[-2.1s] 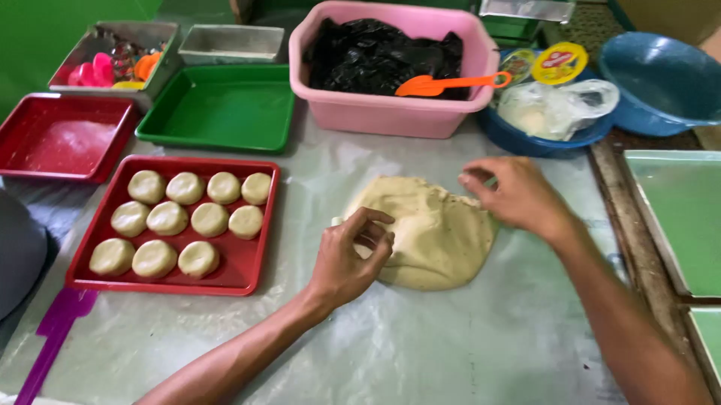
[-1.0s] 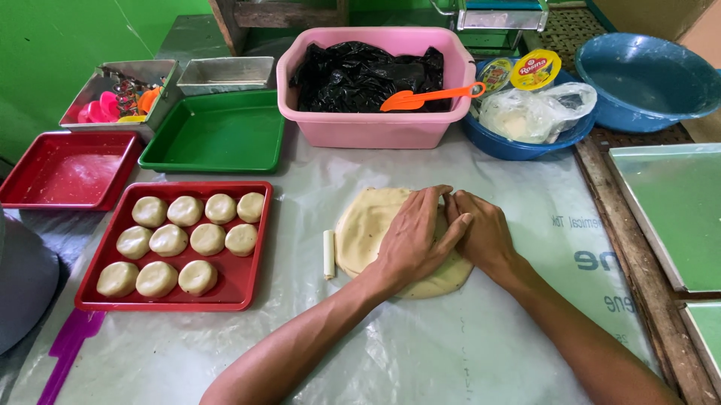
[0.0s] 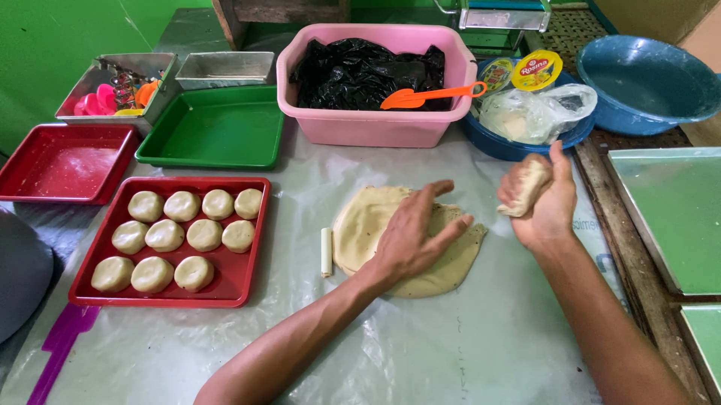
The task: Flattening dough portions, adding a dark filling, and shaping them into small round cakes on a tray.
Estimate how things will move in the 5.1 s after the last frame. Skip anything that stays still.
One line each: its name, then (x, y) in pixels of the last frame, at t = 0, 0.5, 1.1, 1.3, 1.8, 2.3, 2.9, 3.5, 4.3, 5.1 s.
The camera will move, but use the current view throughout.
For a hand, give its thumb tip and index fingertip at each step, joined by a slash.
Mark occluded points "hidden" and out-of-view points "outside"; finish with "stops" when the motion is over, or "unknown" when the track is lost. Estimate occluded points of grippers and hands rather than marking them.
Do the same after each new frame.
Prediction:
small dough portion: (525, 187) (414, 197) (395, 201) (405, 205) (475, 207) (480, 203) (405, 203) (394, 202) stops
left hand: (469, 221)/(450, 183) (446, 201)/(425, 162) (405, 169)/(411, 216) (402, 167)/(410, 223) (414, 169)/(476, 201) (399, 169)/(436, 185) (432, 186)/(439, 182) (427, 184)/(408, 220) (425, 192)/(412, 219) (424, 188)/(414, 213)
right hand: (564, 139)/(533, 178) (427, 211)/(418, 199) (434, 204)/(433, 188) (424, 220)/(427, 183) (453, 185)/(450, 188) (461, 174)/(461, 219) (407, 217)/(415, 173) (452, 216)/(441, 208) (448, 223)/(444, 210) (455, 205)/(445, 200)

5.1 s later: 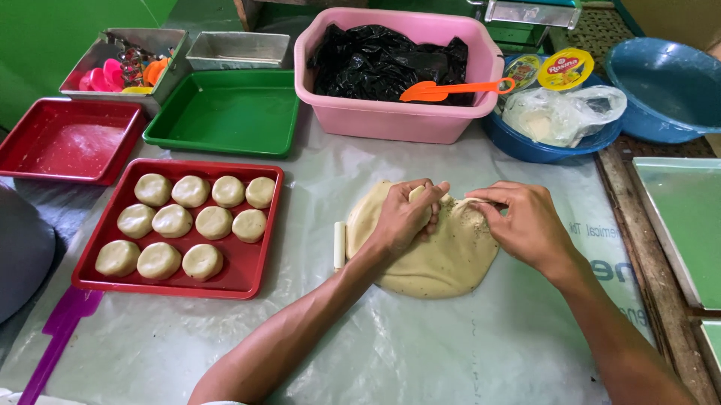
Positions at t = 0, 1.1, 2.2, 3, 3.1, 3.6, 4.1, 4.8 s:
left hand: (447, 185)/(435, 210) (448, 186)/(456, 194) (444, 187)/(455, 167) (439, 169)/(462, 176) (441, 170)/(462, 174) (437, 182)/(456, 196) (447, 187)/(456, 200) (457, 181)/(441, 222)
right hand: (477, 205)/(467, 199) (468, 189)/(464, 174) (466, 192)/(463, 181) (461, 195)/(457, 188) (461, 195)/(457, 190) (458, 197)/(456, 195) stops

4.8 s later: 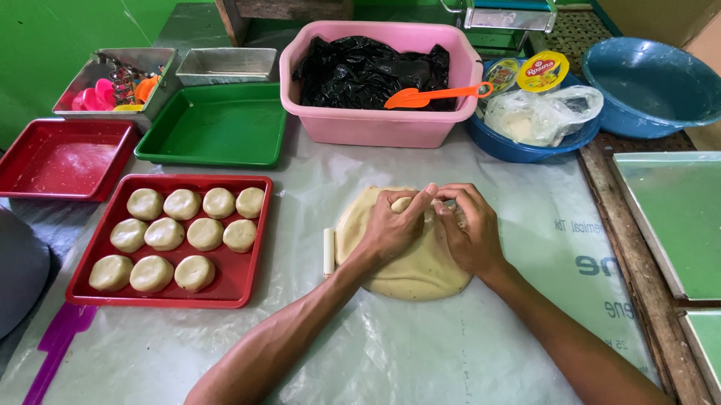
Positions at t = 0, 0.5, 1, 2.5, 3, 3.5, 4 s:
left hand: (434, 186)/(421, 227) (396, 162)/(411, 201) (366, 154)/(442, 179) (420, 180)/(410, 211) (407, 188)/(414, 189) (411, 186)/(416, 183) (418, 184)/(422, 205)
right hand: (437, 202)/(433, 199) (439, 202)/(439, 177) (415, 189)/(415, 196) (434, 174)/(412, 177) (437, 214)/(432, 208) (439, 205)/(435, 208) (447, 202)/(439, 201)

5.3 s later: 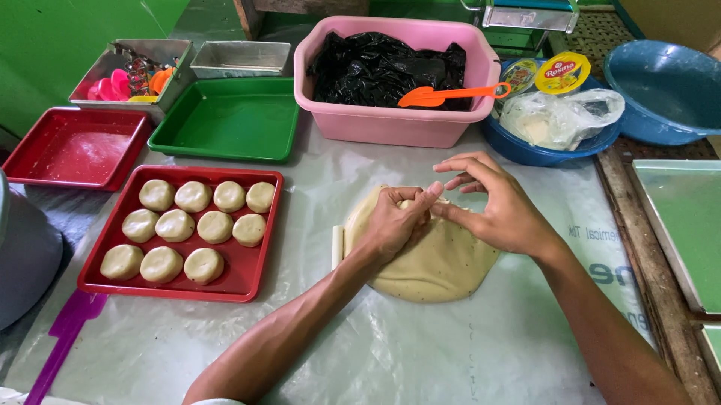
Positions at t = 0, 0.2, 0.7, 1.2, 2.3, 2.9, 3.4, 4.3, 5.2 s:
small dough portion: (407, 206) (405, 205) (412, 198) (414, 201) hidden (429, 225) (400, 202) hidden (475, 228)
left hand: (436, 187)/(428, 218) (436, 188)/(428, 217) (436, 190)/(431, 184) (424, 193)/(429, 162) (412, 168)/(458, 171) (446, 189)/(430, 155) (430, 172)/(419, 217) (386, 172)/(425, 145) (472, 278)/(474, 147)
right hand: (430, 213)/(435, 169) (432, 199)/(437, 165) (441, 183)/(442, 158) (460, 168)/(446, 153) (470, 173)/(458, 217) (436, 207)/(416, 164) (440, 202)/(428, 155) (405, 265)/(406, 193) (526, 161)/(473, 127)

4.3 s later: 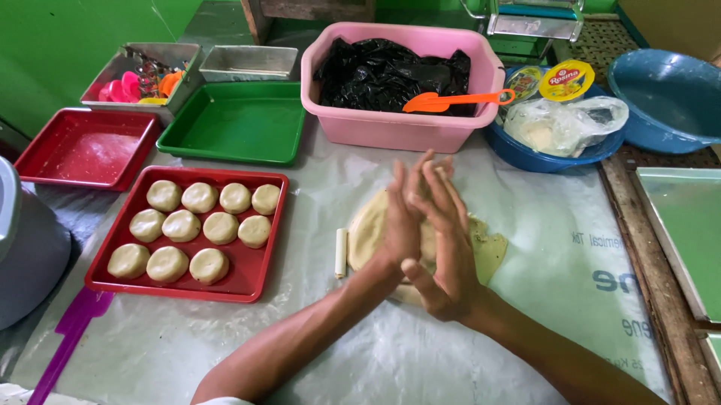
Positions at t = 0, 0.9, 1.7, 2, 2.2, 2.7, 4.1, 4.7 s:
small dough portion: hidden (479, 229) (466, 228) (461, 227) (462, 225) (464, 219) (453, 217) (455, 210)
left hand: (391, 174)/(429, 147) (476, 277)/(478, 150) (433, 256)/(436, 126) (485, 267)/(449, 141) (527, 337)/(509, 179) (480, 216)/(455, 175) (459, 197)/(422, 160) (468, 218)/(424, 162)
right hand: (409, 265)/(411, 195) (529, 163)/(477, 130) (472, 200)/(403, 197) (519, 197)/(461, 142) (520, 163)/(485, 138) (537, 200)/(482, 118) (417, 222)/(421, 190) (429, 216)/(434, 194)

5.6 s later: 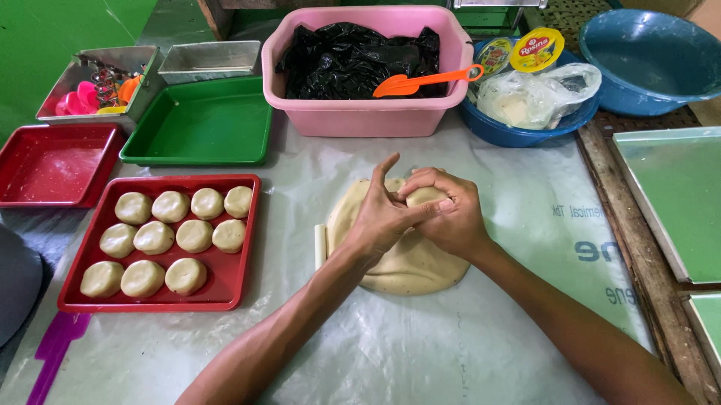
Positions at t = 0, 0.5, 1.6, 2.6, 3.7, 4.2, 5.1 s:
small dough portion: (426, 200) (424, 198) (412, 190) (407, 194) (396, 202) (398, 201) (392, 195)
left hand: (438, 209)/(392, 156) (440, 215)/(392, 154) (427, 202)/(394, 156) (427, 216)/(408, 152) (429, 217)/(405, 155) (424, 213)/(395, 150) (425, 205)/(387, 152)
right hand: (398, 201)/(401, 193) (402, 207)/(402, 185) (398, 211)/(392, 174) (386, 214)/(391, 175) (412, 203)/(384, 184) (414, 204)/(382, 179) (395, 226)/(387, 158)

